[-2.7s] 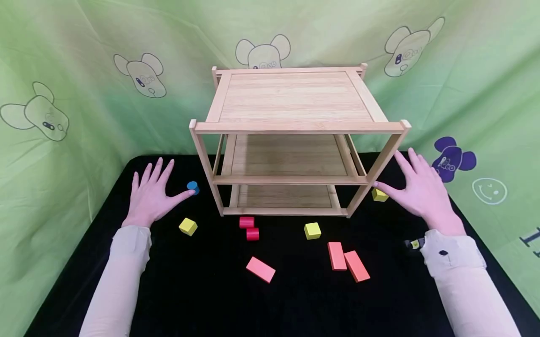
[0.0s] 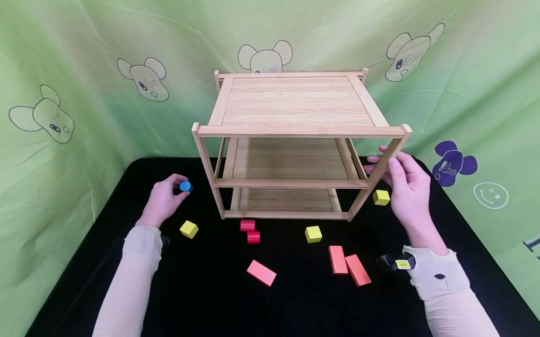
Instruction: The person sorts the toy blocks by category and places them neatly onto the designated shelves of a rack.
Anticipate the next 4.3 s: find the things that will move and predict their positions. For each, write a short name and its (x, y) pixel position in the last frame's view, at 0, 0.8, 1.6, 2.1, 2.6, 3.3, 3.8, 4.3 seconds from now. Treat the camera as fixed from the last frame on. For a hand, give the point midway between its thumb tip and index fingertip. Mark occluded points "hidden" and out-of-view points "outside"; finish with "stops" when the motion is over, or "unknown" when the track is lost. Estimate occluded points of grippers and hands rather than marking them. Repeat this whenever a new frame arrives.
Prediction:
blue cylinder block: (186, 187) (180, 178) (177, 174) (176, 171) (176, 170) (181, 168) (189, 168) (206, 158)
left hand: (201, 185) (196, 177) (191, 172) (192, 170) (192, 169) (197, 168) (205, 170) (220, 159)

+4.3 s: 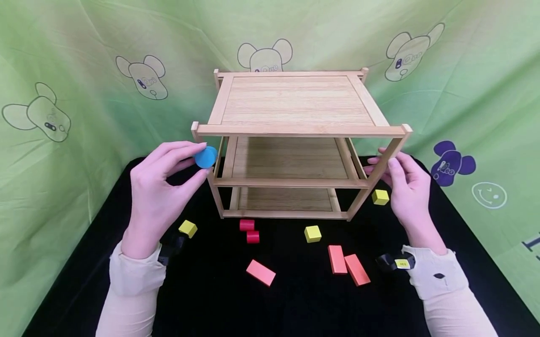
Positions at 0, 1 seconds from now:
blue cylinder block: (206, 157) (232, 107)
left hand: (220, 159) (248, 109)

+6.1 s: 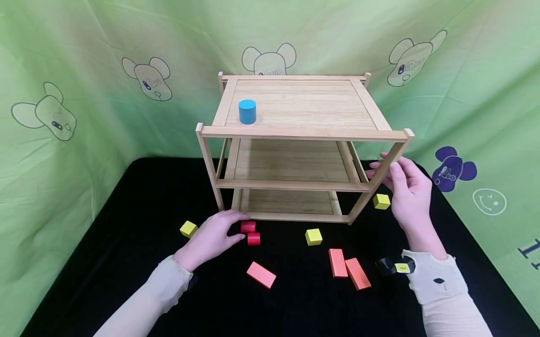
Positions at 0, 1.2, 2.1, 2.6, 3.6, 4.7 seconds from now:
red cylinder block: (248, 227) (248, 227) (248, 220) (252, 214) (262, 192) (280, 120)
left hand: (262, 226) (262, 227) (265, 219) (269, 215) (277, 192) (296, 121)

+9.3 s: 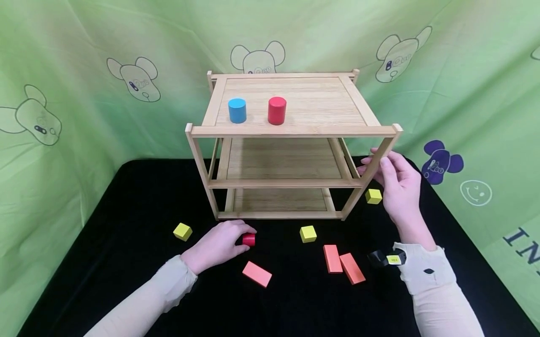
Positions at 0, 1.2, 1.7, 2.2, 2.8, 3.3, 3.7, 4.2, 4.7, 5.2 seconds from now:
red cylinder block: (249, 240) (255, 233) (258, 229) (261, 225) (267, 218) (275, 206) (282, 198) (292, 185) (300, 174) (306, 162)
left hand: (266, 240) (271, 235) (274, 231) (277, 228) (283, 220) (291, 207) (299, 199) (309, 186) (317, 175) (323, 164)

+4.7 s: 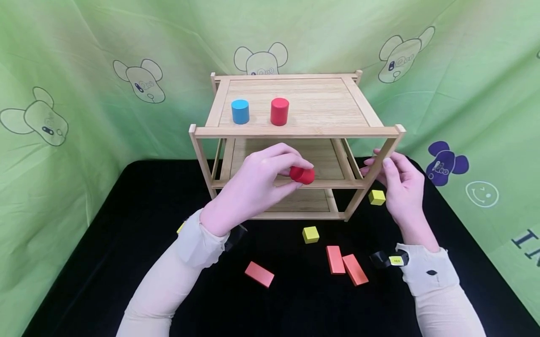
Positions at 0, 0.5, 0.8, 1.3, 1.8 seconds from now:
red cylinder block: (302, 174) (308, 162) (311, 156) (318, 142) (319, 129)
left hand: (320, 175) (326, 165) (330, 158) (336, 145) (338, 132)

